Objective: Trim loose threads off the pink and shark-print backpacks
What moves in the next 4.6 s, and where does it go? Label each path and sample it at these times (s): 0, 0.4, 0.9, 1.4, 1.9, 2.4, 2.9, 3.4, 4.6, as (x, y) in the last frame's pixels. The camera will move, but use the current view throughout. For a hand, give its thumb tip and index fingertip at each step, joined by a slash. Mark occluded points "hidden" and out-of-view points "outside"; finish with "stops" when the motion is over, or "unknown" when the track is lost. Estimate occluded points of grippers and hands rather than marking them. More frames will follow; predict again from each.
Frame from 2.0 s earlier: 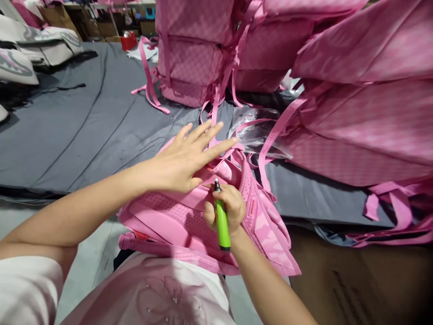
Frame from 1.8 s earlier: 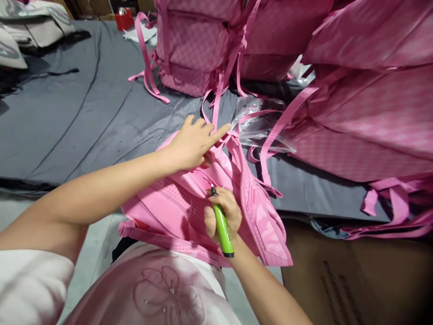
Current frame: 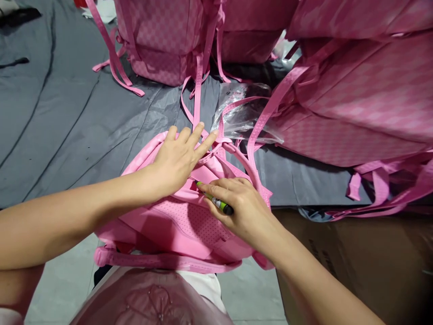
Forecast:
pink backpack: (186, 212) (185, 209) (184, 208) (184, 210) (183, 212) (187, 213) (194, 220) (201, 227) (205, 222)
green thread trimmer pen: (215, 199) (216, 196) (213, 193) (208, 194) (207, 195) (205, 195) (195, 194) (191, 208) (170, 192)
left hand: (190, 165)/(215, 133) (187, 162)/(210, 131) (185, 161)/(210, 131) (185, 159)/(210, 132) (185, 158)/(210, 132) (186, 163)/(210, 131) (172, 174)/(202, 131) (163, 169)/(196, 132) (155, 171)/(166, 123)
right hand: (206, 196)/(196, 188) (208, 194)/(198, 186) (199, 189)/(192, 183) (196, 188)/(191, 183) (196, 190)/(189, 183) (196, 189)/(188, 182) (188, 190)/(181, 181) (183, 203)/(174, 196) (164, 191)/(158, 181)

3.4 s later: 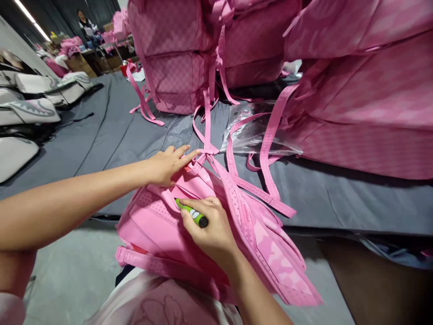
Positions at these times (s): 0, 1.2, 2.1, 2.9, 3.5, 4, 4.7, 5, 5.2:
pink backpack: (206, 237) (210, 232) (215, 224) (212, 221) (215, 220) stops
green thread trimmer pen: (191, 213) (177, 200) (180, 194) (174, 194) (183, 195) (178, 194) (174, 194) (176, 195) (182, 195)
left hand: (173, 182)/(200, 150) (167, 182)/(175, 145) (160, 181)/(177, 146) (159, 178)/(177, 149) stops
right hand: (184, 208)/(178, 201) (172, 198)/(167, 190) (174, 193)/(169, 185) (172, 193)/(165, 187) (176, 195)/(173, 187) (172, 193)/(166, 185) (169, 195)/(165, 191) (174, 192)/(166, 189) (175, 194)/(167, 191)

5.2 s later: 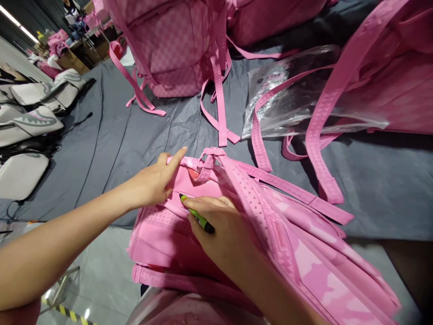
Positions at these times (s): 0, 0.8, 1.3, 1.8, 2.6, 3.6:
pink backpack: (250, 242) (247, 242) (244, 244) (236, 241) (231, 241) (208, 239)
green thread trimmer pen: (198, 215) (194, 212) (199, 216) (189, 212) (189, 212) hidden
right hand: (188, 213)/(177, 211) (188, 212)/(175, 205) (197, 218)/(177, 214) (191, 215)/(174, 212) (188, 216)/(173, 210) (356, 213)/(324, 206)

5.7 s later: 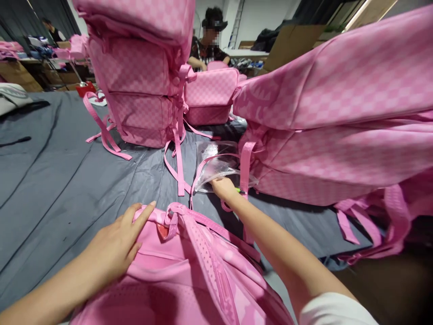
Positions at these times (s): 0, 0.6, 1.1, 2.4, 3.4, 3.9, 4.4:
pink backpack: (183, 275) hidden outside outside hidden hidden (244, 32)
green thread trimmer pen: (237, 190) (233, 223) (221, 317) (249, 282) hidden outside (401, 178)
small black card: hidden outside (179, 295) hidden hidden hidden hidden
left hand: (133, 237)/(151, 206) outside/(184, 314) outside/(93, 302) (109, 288)/(107, 257) unknown
right hand: (211, 184)/(209, 183) outside (190, 303)/(180, 299) (205, 276)/(195, 277) unknown

